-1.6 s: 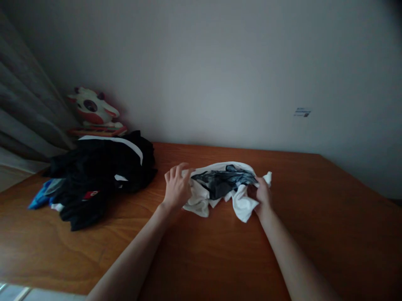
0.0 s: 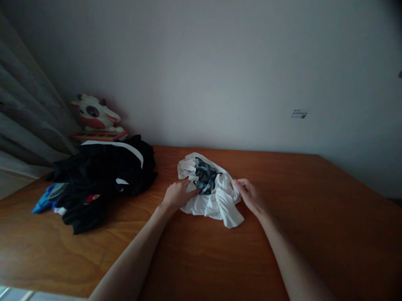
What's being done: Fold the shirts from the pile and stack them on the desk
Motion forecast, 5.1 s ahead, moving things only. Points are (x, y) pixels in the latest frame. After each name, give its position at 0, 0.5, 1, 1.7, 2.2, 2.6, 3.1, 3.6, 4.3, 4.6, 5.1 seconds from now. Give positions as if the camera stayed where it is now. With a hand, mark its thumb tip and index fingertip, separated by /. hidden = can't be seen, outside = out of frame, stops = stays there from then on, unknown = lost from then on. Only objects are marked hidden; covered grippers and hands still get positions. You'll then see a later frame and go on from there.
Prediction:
white T-shirt with dark print: (209, 186) (214, 177) (206, 186) (210, 209) (214, 206) (218, 205) (219, 205) (220, 206) (219, 206) (218, 206) (219, 210)
left hand: (198, 190)/(192, 190) (180, 167)/(178, 170) (157, 163)/(169, 168) (196, 188)/(193, 184) (184, 171)/(182, 174) (156, 164)/(158, 168) (183, 182)/(180, 182) (171, 170)/(171, 173) (182, 174)/(183, 172) (183, 174)/(183, 172) (186, 188)/(189, 187)
right hand: (233, 183)/(235, 185) (258, 174)/(257, 178) (261, 172)/(258, 189) (226, 191)/(228, 185) (251, 178)/(254, 184) unknown

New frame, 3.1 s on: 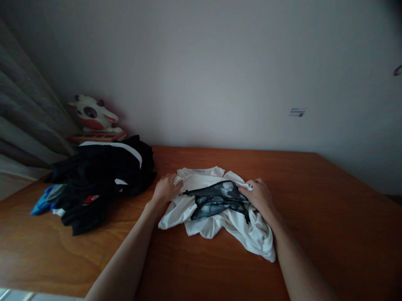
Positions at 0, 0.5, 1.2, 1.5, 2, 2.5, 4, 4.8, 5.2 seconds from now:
left hand: (181, 182)/(178, 182) (170, 170)/(169, 173) (180, 174)/(181, 172) (181, 174)/(181, 172) (185, 188)/(188, 186) (176, 179)/(180, 176) (178, 184)/(179, 176) (180, 183)/(177, 174) (178, 182)/(175, 174)

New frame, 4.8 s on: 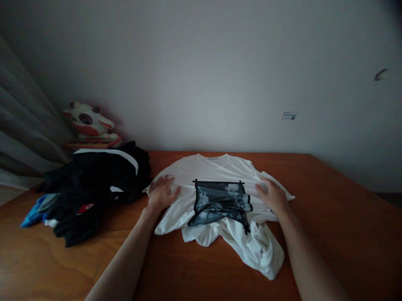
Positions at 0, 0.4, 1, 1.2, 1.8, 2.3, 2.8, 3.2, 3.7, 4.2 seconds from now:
left hand: (177, 188)/(174, 179) (175, 187)/(172, 179) (167, 183)/(169, 177) (160, 179)/(165, 174) (167, 193)/(169, 184) (171, 198)/(172, 192) (190, 184)/(183, 175) (192, 177)/(183, 168) (187, 205)/(183, 206) (186, 221)/(192, 219)
right hand: (259, 185)/(261, 179) (286, 186)/(289, 183) (277, 186)/(281, 182) (278, 185)/(279, 180) (279, 188)/(278, 185) (271, 199)/(268, 195) (241, 186)/(247, 176) (237, 179)/(244, 172) (256, 192)/(256, 196) (276, 244)/(277, 246)

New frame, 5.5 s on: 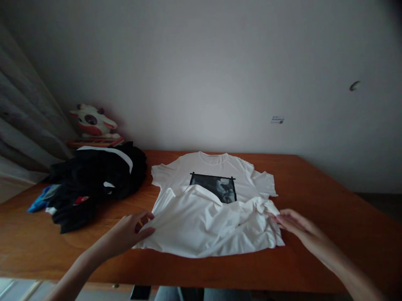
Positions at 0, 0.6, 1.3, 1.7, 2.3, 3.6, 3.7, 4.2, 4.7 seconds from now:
white T-shirt with dark print: (213, 206) (211, 210) (211, 211) stops
left hand: (154, 228)/(152, 224) (160, 225)/(158, 219) (179, 189)/(167, 177) (167, 182)/(161, 177) (177, 198)/(179, 194) (177, 195)/(172, 180) (178, 191)/(180, 181) (182, 196)/(182, 184) (156, 183)/(150, 183)
right hand: (276, 218)/(274, 221) (277, 231)/(276, 233) (265, 189)/(269, 189) (269, 190)/(269, 187) (225, 180)/(224, 183) (217, 198)/(224, 183) (219, 194)/(226, 181) (222, 194)/(235, 181) (232, 186)/(236, 179)

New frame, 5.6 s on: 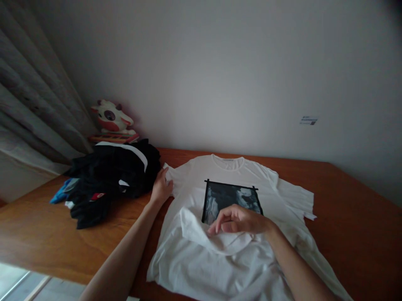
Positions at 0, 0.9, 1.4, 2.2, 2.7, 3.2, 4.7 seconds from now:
white T-shirt with dark print: (231, 226) (230, 226) (231, 226) (231, 226) (231, 226) (231, 226) (221, 219)
left hand: (171, 179)/(169, 167) (206, 209)/(218, 205) (189, 206)/(194, 204) (186, 191)/(189, 191) (190, 200)/(193, 190) (193, 201)/(195, 190) (203, 175)/(204, 170)
right hand: (220, 232)/(216, 233) (215, 190)/(217, 181) (216, 192)/(216, 185) (216, 196)/(217, 188) (206, 208)/(202, 200) (203, 213)/(198, 204) (252, 225)/(260, 218)

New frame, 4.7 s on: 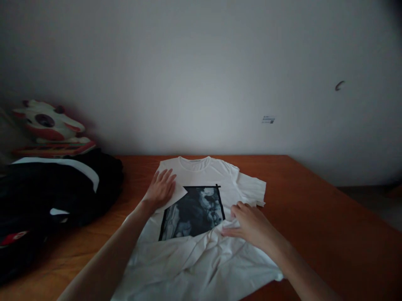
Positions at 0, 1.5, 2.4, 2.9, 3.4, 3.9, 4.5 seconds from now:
left hand: (173, 184)/(176, 177) (214, 187)/(213, 184) (213, 195)/(212, 178) (234, 215)/(242, 211) (231, 211)/(240, 207) (213, 199)/(213, 188) (210, 197)/(207, 186)
right hand: (224, 231)/(230, 221) (255, 185)/(257, 182) (231, 200)/(228, 193) (231, 182)/(226, 178) (219, 174)/(221, 167) (218, 194)/(218, 184) (235, 212)/(232, 213)

